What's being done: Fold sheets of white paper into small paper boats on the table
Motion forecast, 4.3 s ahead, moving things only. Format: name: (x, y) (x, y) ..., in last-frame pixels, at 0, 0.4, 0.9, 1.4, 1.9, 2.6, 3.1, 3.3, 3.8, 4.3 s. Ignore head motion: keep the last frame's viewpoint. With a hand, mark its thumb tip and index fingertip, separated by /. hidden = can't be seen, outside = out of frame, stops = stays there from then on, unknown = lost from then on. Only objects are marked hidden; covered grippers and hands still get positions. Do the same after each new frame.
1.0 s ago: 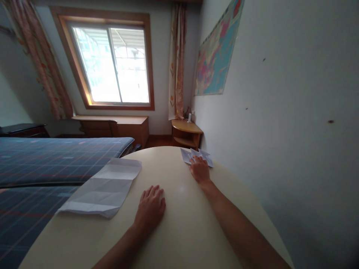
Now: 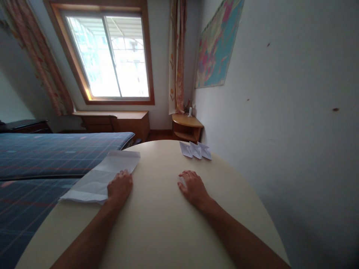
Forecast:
creased white paper sheet: (103, 178) (105, 176) (149, 180) (178, 202) (178, 201) (175, 200) (171, 197) (172, 197) stops
left hand: (129, 174)/(127, 175) (123, 175)/(126, 176) (160, 192)/(166, 187) (173, 197)/(175, 199) (161, 192)/(165, 181) (162, 190)/(161, 179) (155, 186)/(151, 175) (159, 190)/(160, 178) (163, 192)/(162, 179) (165, 194)/(164, 180)
right hand: (180, 182)/(179, 176) (179, 183)/(178, 178) (180, 177)/(177, 174) (172, 193)/(172, 180) (165, 200)/(164, 183) (173, 186)/(175, 174) (181, 183)/(186, 172) (182, 182)/(188, 171) (174, 187)/(176, 174) (166, 192)/(166, 179)

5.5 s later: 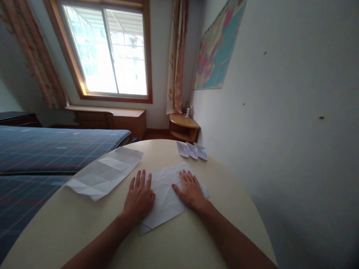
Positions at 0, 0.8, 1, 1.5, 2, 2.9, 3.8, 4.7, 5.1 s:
creased white paper sheet: (167, 196) (158, 191) (158, 192) (157, 192) (166, 190) (168, 180) (166, 178) (170, 178) (173, 186)
left hand: (151, 191)/(151, 175) (165, 200)/(163, 185) (165, 199)/(163, 184) (165, 197)/(162, 179) (155, 180)/(144, 163) (151, 176)/(147, 175) (149, 175)/(149, 173) (148, 180)/(152, 179) (160, 189)/(164, 180)

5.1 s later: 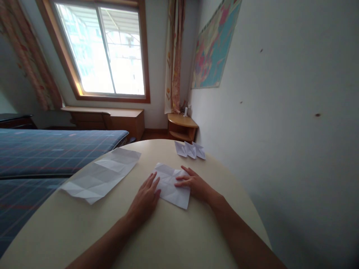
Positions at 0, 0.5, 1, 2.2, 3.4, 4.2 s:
creased white paper sheet: (171, 186) (172, 191) (171, 198) (166, 190) (161, 183) (158, 182)
left hand: (157, 190)/(162, 180) (158, 191)/(160, 194) (158, 193)/(160, 181) (156, 185)/(157, 174) (163, 198)/(164, 201) (160, 194)/(166, 183)
right hand: (186, 186)/(175, 186) (162, 199)/(160, 184) (170, 193)/(172, 177) (162, 217)/(162, 183) (172, 205)/(166, 192) (174, 183)/(171, 173)

